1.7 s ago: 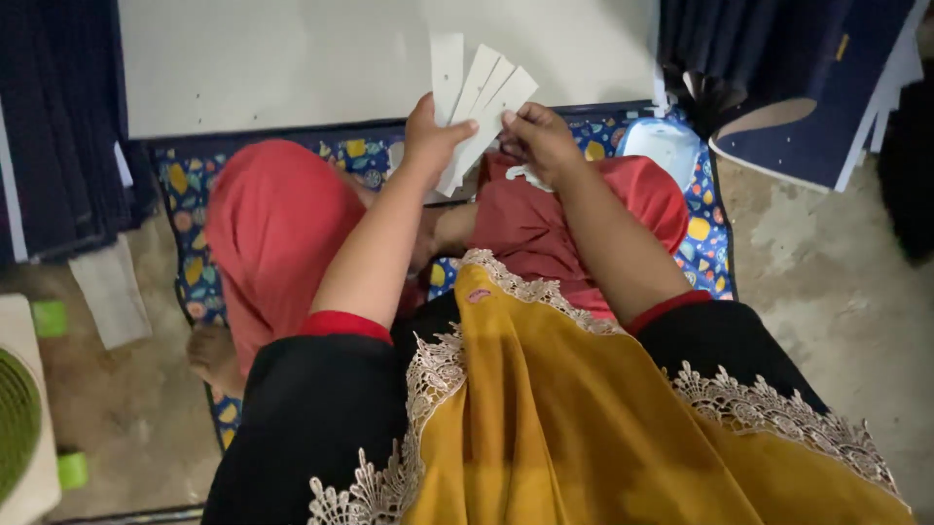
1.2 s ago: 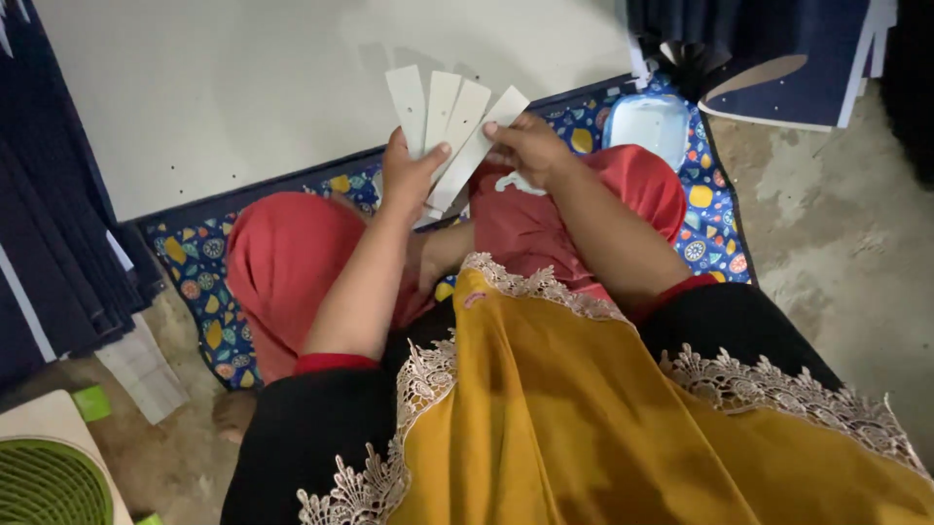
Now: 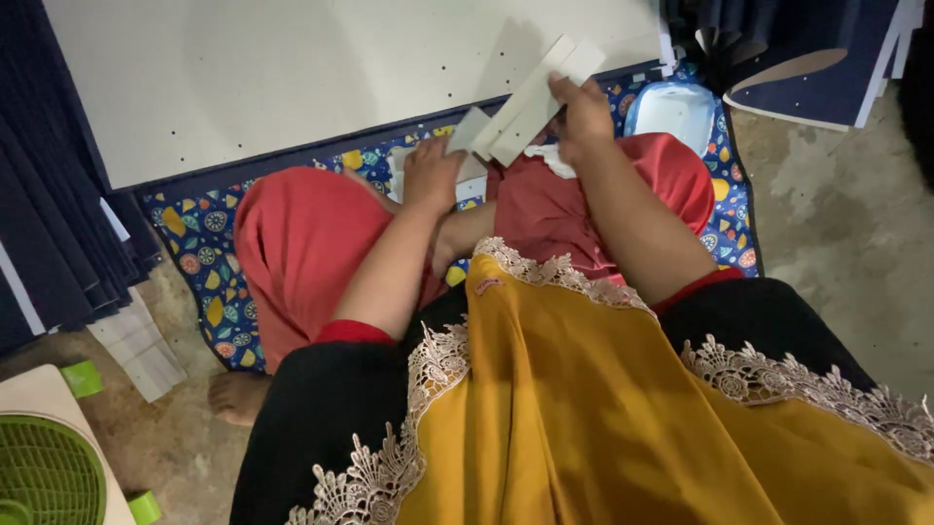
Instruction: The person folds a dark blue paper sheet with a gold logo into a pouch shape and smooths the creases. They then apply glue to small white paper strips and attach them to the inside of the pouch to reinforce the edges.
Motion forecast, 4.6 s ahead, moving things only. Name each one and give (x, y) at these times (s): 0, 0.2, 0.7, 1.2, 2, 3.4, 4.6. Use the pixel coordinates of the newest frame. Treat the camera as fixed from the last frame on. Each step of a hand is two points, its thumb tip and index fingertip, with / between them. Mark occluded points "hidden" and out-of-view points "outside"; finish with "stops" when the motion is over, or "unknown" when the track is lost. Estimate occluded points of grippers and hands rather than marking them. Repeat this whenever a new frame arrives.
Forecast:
white paper strip with punched holes: (546, 102) (547, 106) (524, 138) (524, 134) (549, 135) (606, 139) (657, 172)
white paper strip with punched holes: (524, 96) (521, 101) (490, 137) (476, 124) (530, 103) (592, 104) (653, 137)
small bunch of white paper strips: (457, 146) (467, 143) hidden hidden hidden (483, 168) (483, 168)
left hand: (448, 177)/(464, 149) (458, 169)/(465, 145) (506, 138)/(497, 153) (503, 150)/(479, 141) (511, 140)/(509, 144) (550, 169)/(541, 158) (596, 186)/(589, 177)
right hand: (553, 75)/(561, 77) (554, 73)/(563, 77) (515, 114)/(516, 107) (521, 108)/(524, 101) (547, 104)/(547, 98) (682, 173)/(674, 173) (690, 198)/(721, 183)

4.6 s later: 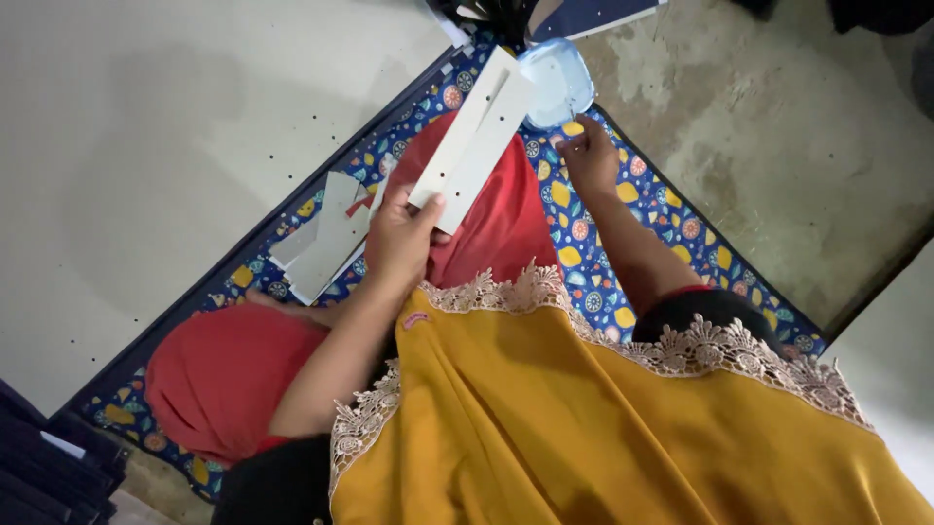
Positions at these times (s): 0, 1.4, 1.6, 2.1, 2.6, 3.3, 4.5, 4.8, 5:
white paper strip with punched holes: (483, 153) (477, 162) (481, 169) (489, 173) (491, 174) (486, 184) stops
white paper strip with punched holes: (461, 127) (454, 139) (455, 137) (462, 137) (471, 140) (470, 148) (473, 156) stops
small glue brush: hidden (569, 105) (585, 102) (601, 107) (508, 177) (519, 169) (491, 201) (525, 163) (516, 181)
left hand: (439, 194)/(432, 188) (432, 205)/(418, 190) (435, 206)/(417, 191) (441, 209)/(432, 198) (445, 209)/(437, 193) (443, 215)/(430, 194) (441, 221)/(433, 204) stops
right hand: (561, 140)/(578, 113) (594, 106)/(603, 114) (616, 101)/(610, 107) (627, 97)/(632, 85) (537, 162)/(545, 159) (529, 175)/(534, 172) (505, 202)/(504, 203) (540, 160)/(549, 161) (524, 188)/(525, 186)

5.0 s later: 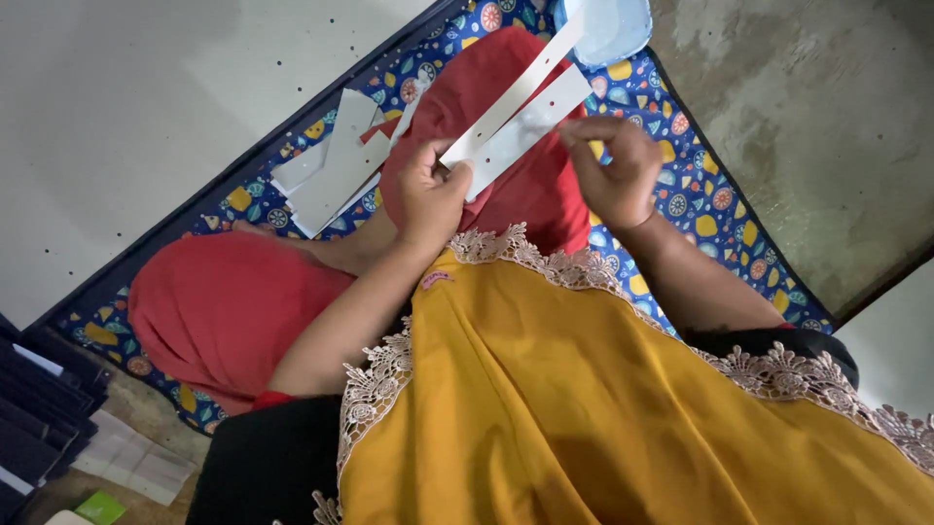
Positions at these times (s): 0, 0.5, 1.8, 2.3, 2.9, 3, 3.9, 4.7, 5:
white paper strip with punched holes: (525, 133) (523, 132) (527, 164) (532, 159) stops
white paper strip with punched holes: (515, 92) (511, 91) (516, 121) stops
small glue brush: (559, 125) (564, 129) (559, 113) (529, 161) (518, 165) (512, 166) (507, 165) (534, 145) (528, 152)
left hand: (465, 165)/(460, 143) (462, 168)/(456, 144) (481, 184)/(478, 146) (477, 183)/(474, 147) (481, 184)/(477, 146) (480, 185)/(478, 145) (473, 183)/(469, 141) stops
right hand: (567, 135)/(569, 132) (588, 127)/(590, 124) (567, 128)/(562, 131) (548, 172)/(539, 171) (539, 182)/(529, 187) (531, 184)/(522, 187) (522, 195)/(516, 194) (549, 182)/(544, 178) (549, 157)/(548, 166)

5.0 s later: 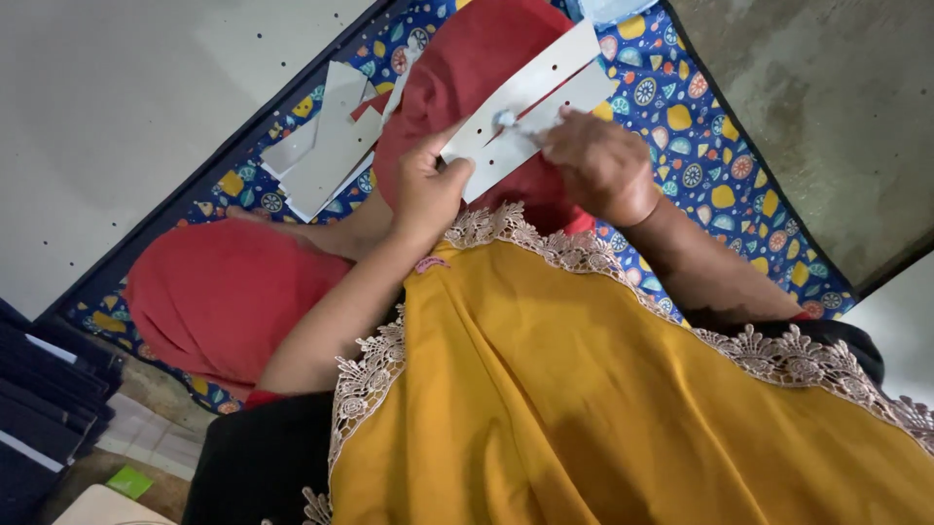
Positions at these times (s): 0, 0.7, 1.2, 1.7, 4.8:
white paper strip with punched holes: (536, 133) (536, 138) (531, 72) (517, 77) (254, 20)
white paper strip with punched holes: (521, 95) (520, 96) (471, 59) (471, 64) (114, 101)
small glue brush: (528, 133) (513, 138) (541, 119) (505, 155) hidden
left hand: (466, 162)/(475, 121) (476, 165)/(472, 122) (426, 134)/(424, 94) (417, 142)/(406, 97) (138, 134)/(145, 101)
right hand: (551, 138)/(550, 148) (540, 155)/(526, 162) (597, 145)/(595, 170) (581, 153)/(571, 175) outside/(530, 12)

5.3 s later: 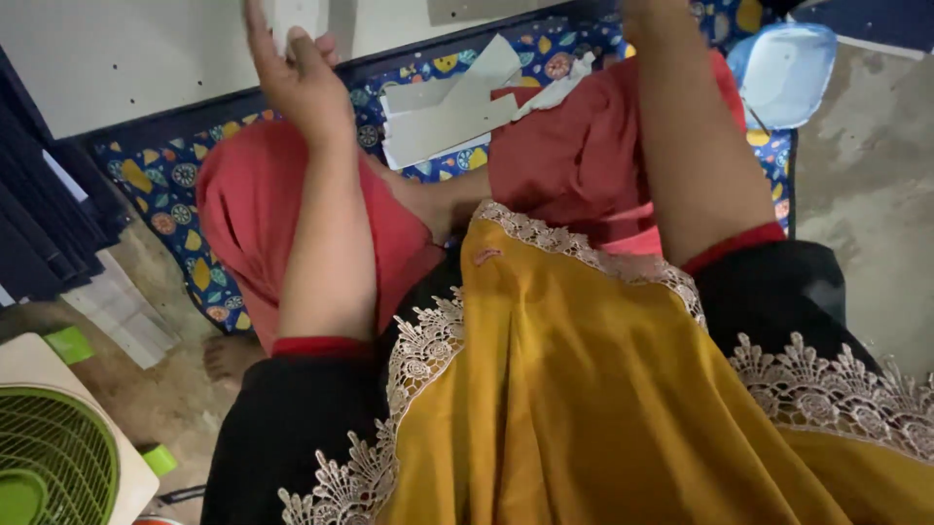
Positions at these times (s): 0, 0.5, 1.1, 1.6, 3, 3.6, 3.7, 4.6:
white paper strip with punched holes: outside outside (490, 9) (493, 14) (496, 14) (487, 16) (489, 16) (479, 31)
white paper strip with punched holes: (298, 17) outside (372, 3) (376, 8) outside outside outside (213, 62)
left hand: (298, 37)/(259, 5) (433, 18)/outside (433, 25)/outside (436, 27)/outside (442, 28)/outside (442, 32)/outside (442, 30)/outside (213, 75)/(196, 57)

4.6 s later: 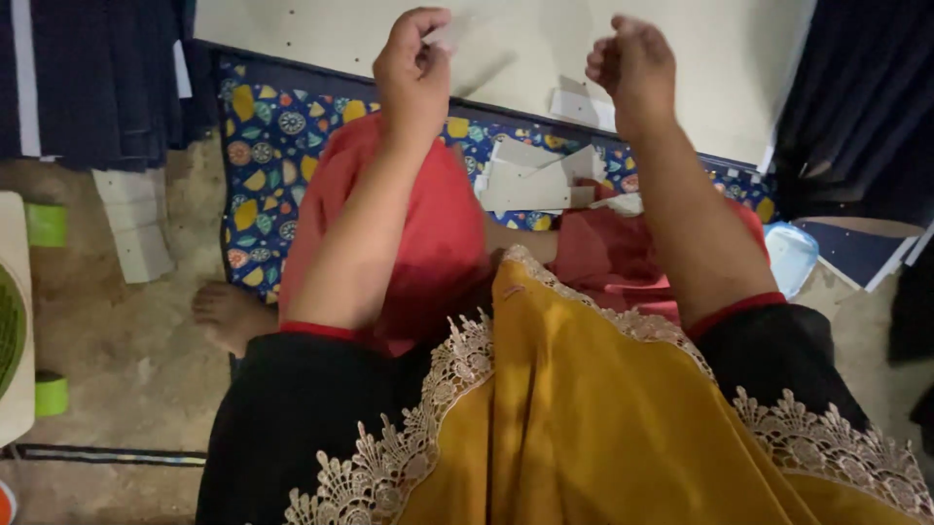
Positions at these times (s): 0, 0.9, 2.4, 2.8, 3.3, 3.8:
white paper strip with punched holes: (452, 32) (362, 35) (330, 59) (333, 60) stops
left hand: (442, 41)/(446, 22) (364, 55)/(360, 59) (300, 56)/(281, 63) (298, 54)/(287, 64) (299, 54)/(285, 60) (303, 53)/(278, 53)
right hand: (625, 29)/(615, 30) (425, 80)/(422, 80) (373, 59)/(364, 48) stops

